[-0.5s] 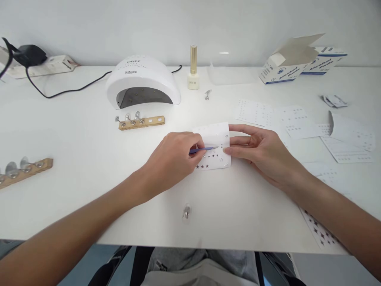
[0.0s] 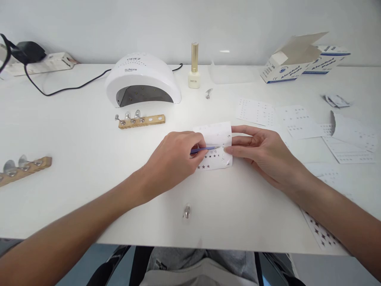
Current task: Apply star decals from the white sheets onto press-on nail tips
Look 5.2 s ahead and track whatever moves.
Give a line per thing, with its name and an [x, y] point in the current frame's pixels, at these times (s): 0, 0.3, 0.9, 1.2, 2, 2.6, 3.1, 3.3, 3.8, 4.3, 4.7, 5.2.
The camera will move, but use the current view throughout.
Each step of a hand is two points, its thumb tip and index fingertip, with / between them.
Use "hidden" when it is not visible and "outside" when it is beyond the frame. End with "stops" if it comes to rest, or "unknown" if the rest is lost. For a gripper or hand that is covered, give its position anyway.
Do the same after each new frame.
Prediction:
white star decal sheet: [214, 145] [213, 146] [219, 136] [219, 136] [217, 136] [217, 136] [225, 118] [224, 119] [223, 121] stops
right hand: [227, 148]/[223, 127] [227, 144]/[223, 134] [229, 140]/[237, 143] [228, 139]/[237, 143] [232, 133]/[238, 139] [231, 134]/[239, 140] [235, 131]/[243, 133] [232, 135]/[236, 139] [229, 137]/[230, 141] stops

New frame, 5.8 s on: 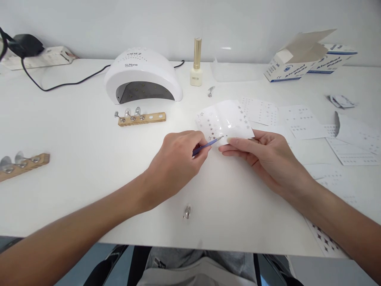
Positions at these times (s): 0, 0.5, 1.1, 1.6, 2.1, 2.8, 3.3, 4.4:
purple tweezers: [196, 150] [196, 150] [197, 150] [203, 143] [190, 128] [196, 132] [188, 127] [198, 146]
nail tip on metal stand: [187, 212] [187, 212] [187, 212] [187, 212] [187, 212] [189, 216] [197, 201] [229, 134]
left hand: [205, 146]/[204, 156] [206, 145]/[205, 154] [209, 145]/[208, 152] [205, 144]/[219, 146] [203, 131]/[211, 133] [204, 129]/[208, 135] [202, 124]/[206, 130] [210, 143]/[214, 147]
right hand: [230, 137]/[232, 143] [232, 136]/[234, 142] [232, 135]/[235, 142] [236, 130]/[243, 115] [232, 157]/[225, 155] [193, 209]/[191, 212] [203, 198]/[199, 203] [231, 135]/[228, 134]

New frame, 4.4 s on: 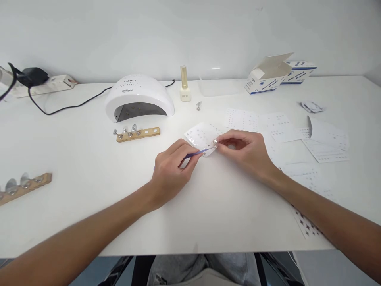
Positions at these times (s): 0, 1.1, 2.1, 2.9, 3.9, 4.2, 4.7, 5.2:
purple tweezers: [188, 156] [184, 151] [183, 154] [180, 148] [183, 131] [178, 134] [170, 132] [171, 134]
nail tip on metal stand: [215, 144] [216, 143] [217, 143] [219, 149] [214, 153] [212, 157] stops
left hand: [198, 152]/[202, 156] [197, 150]/[200, 149] [194, 150]/[200, 154] [191, 145]/[195, 149] [185, 132]/[187, 137] [185, 120]/[184, 121] [182, 126]/[178, 129] [185, 129]/[181, 131]
right hand: [217, 144]/[215, 144] [219, 145]/[216, 143] [221, 144]/[218, 144] [221, 150]/[218, 149] [217, 156]/[216, 155] [214, 162]/[213, 161] stops

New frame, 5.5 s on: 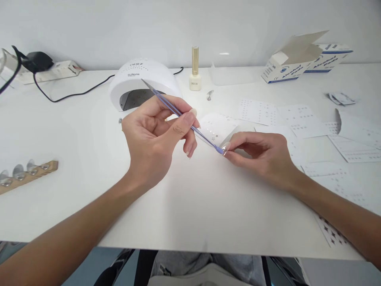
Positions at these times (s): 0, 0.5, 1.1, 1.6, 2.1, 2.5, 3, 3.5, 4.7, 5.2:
purple tweezers: [183, 118] [184, 118] [182, 118] [175, 112] [175, 112] [171, 108] [173, 108] [184, 124] [190, 148] [194, 153]
white star decal sheet: [218, 130] [218, 130] [218, 130] [218, 130] [218, 130] [218, 130] [218, 130] [220, 127] [239, 129] [241, 133]
nail tip on metal stand: [224, 150] [225, 150] [226, 150] [231, 160] [223, 164] [211, 182] stops
left hand: [204, 115]/[195, 118] [206, 117]/[197, 119] [203, 112]/[196, 116] [194, 106]/[183, 112] [195, 104]/[184, 113] [186, 101]/[179, 107] [186, 102]/[180, 108] [194, 114]/[193, 106] [214, 137]/[203, 143] [210, 139]/[205, 141]
right hand: [226, 154]/[228, 154] [225, 155]/[228, 155] [227, 156]/[227, 153] [230, 159]/[229, 158] [225, 165]/[221, 163] [212, 182]/[209, 184] [214, 183]/[213, 178] [226, 130]/[235, 144] [227, 143]/[226, 142] [228, 138]/[242, 146]

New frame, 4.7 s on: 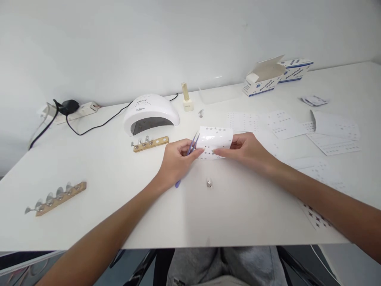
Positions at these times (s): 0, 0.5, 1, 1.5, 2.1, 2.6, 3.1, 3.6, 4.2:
purple tweezers: [188, 159] [191, 163] [194, 165] stops
left hand: [205, 149]/[197, 154] [202, 150]/[199, 152] [204, 159]/[199, 164] stops
right hand: [215, 152]/[216, 151] [216, 148]/[229, 153] [218, 149]/[242, 152] [217, 149]/[245, 151] [217, 149]/[245, 150] [216, 148]/[238, 155] [215, 148]/[231, 156] [215, 148]/[231, 156] [215, 148]/[223, 156]

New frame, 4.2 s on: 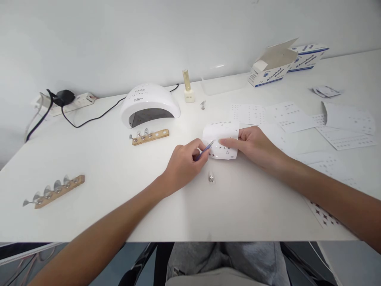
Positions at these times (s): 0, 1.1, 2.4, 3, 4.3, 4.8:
purple tweezers: [195, 159] [191, 151] [192, 152] stops
white star decal sheet: [220, 140] [222, 135] [223, 127] stops
left hand: [207, 152]/[202, 157] [205, 144]/[201, 147] [204, 146]/[202, 145] [203, 146]/[202, 148] stops
right hand: [218, 141]/[227, 149] [220, 139]/[236, 148] [221, 135]/[226, 147] [221, 135]/[224, 147] [221, 138]/[231, 155] [221, 139]/[233, 155]

